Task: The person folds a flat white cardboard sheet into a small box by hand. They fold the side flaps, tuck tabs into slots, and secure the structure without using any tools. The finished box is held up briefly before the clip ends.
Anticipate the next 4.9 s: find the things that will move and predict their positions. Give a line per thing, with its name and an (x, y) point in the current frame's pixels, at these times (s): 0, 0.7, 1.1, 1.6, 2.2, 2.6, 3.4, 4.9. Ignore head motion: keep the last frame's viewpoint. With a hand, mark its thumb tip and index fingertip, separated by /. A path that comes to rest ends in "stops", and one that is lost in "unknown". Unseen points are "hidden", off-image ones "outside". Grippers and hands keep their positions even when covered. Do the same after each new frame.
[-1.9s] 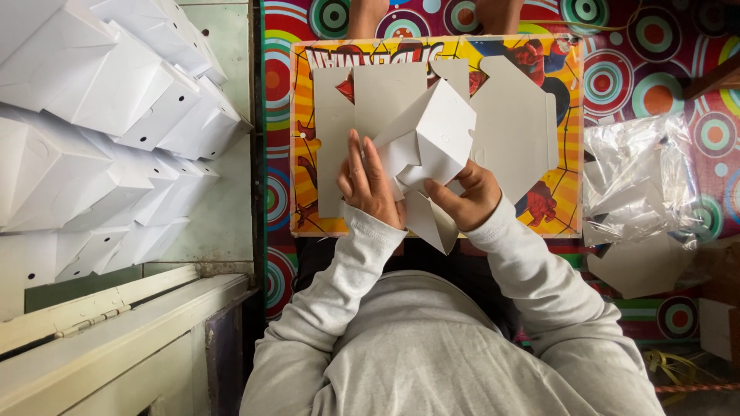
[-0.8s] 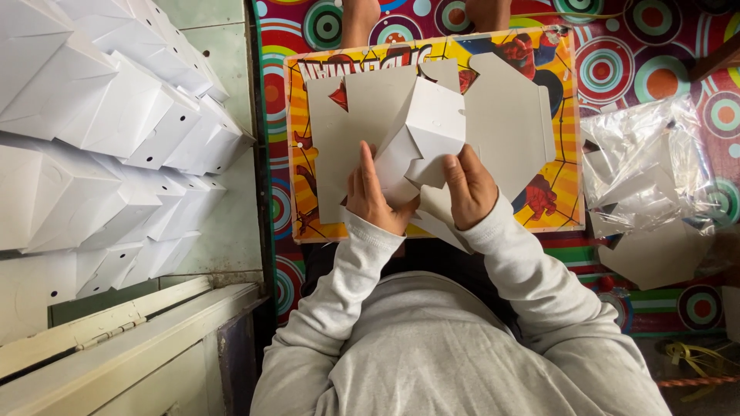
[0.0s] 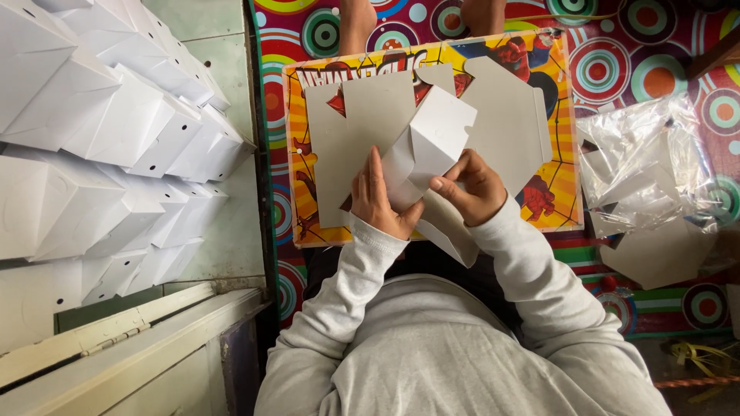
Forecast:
white cardboard box: (428, 150) (400, 210) (395, 201) (390, 134) (400, 105) (401, 118) (404, 127) (417, 180)
left hand: (418, 192)/(376, 147) (366, 176)/(359, 146) (346, 198)/(346, 160) (367, 176)/(385, 140) (324, 149)/(365, 133) (325, 138)/(374, 130) (334, 144)/(387, 125) (421, 237)/(372, 179)
right hand: (431, 182)/(443, 181) (519, 178)/(511, 162) (446, 236)/(438, 195) (408, 194)/(415, 187) (430, 153)/(434, 148) (418, 164)/(429, 143) (447, 175)/(442, 164) (434, 213)/(418, 173)

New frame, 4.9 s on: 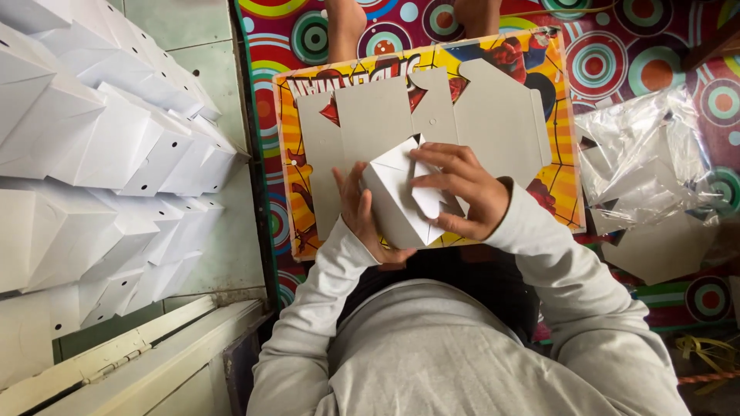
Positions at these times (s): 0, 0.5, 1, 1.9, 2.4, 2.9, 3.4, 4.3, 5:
white cardboard box: (412, 193) (415, 199) (416, 204) (412, 215) (408, 220) (417, 243) (423, 247) (426, 250) (418, 245)
left hand: (418, 248)/(365, 195) (426, 254)/(404, 195) (425, 254)/(403, 199) (431, 273)/(427, 242) (417, 296)/(391, 195) (430, 301)/(425, 203) (432, 300)/(429, 211) (431, 299)/(437, 220) (426, 297)/(420, 214)
right hand: (430, 228)/(412, 187) (437, 216)/(417, 199) (440, 203)/(425, 187) (461, 249)/(443, 152) (441, 288)/(424, 181) (435, 303)/(419, 224) (447, 309)/(438, 238) (465, 268)/(456, 261) (452, 321)/(433, 259)

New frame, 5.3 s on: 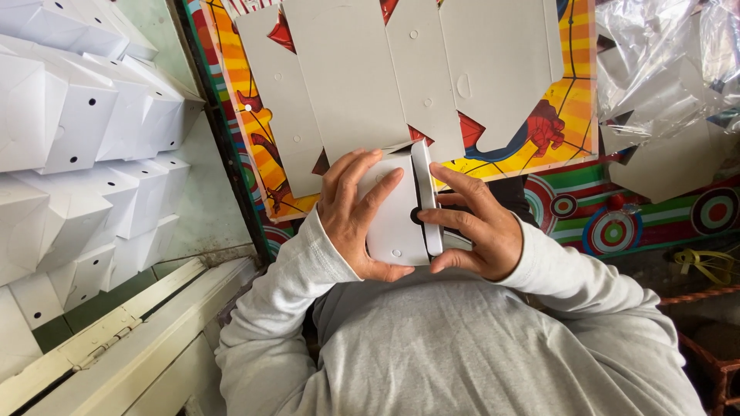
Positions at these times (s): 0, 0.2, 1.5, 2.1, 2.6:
white cardboard box: (400, 206) (399, 206) (391, 210) (392, 210) (388, 170)
left hand: (417, 262)/(402, 172) (417, 260)/(396, 169) (397, 270)/(365, 177) (402, 266)/(374, 183) (361, 253)/(308, 163)
right hand: (429, 272)/(419, 216) (425, 275)/(418, 221) (404, 238)/(388, 160) (401, 204)/(385, 175) (424, 167)/(441, 90)

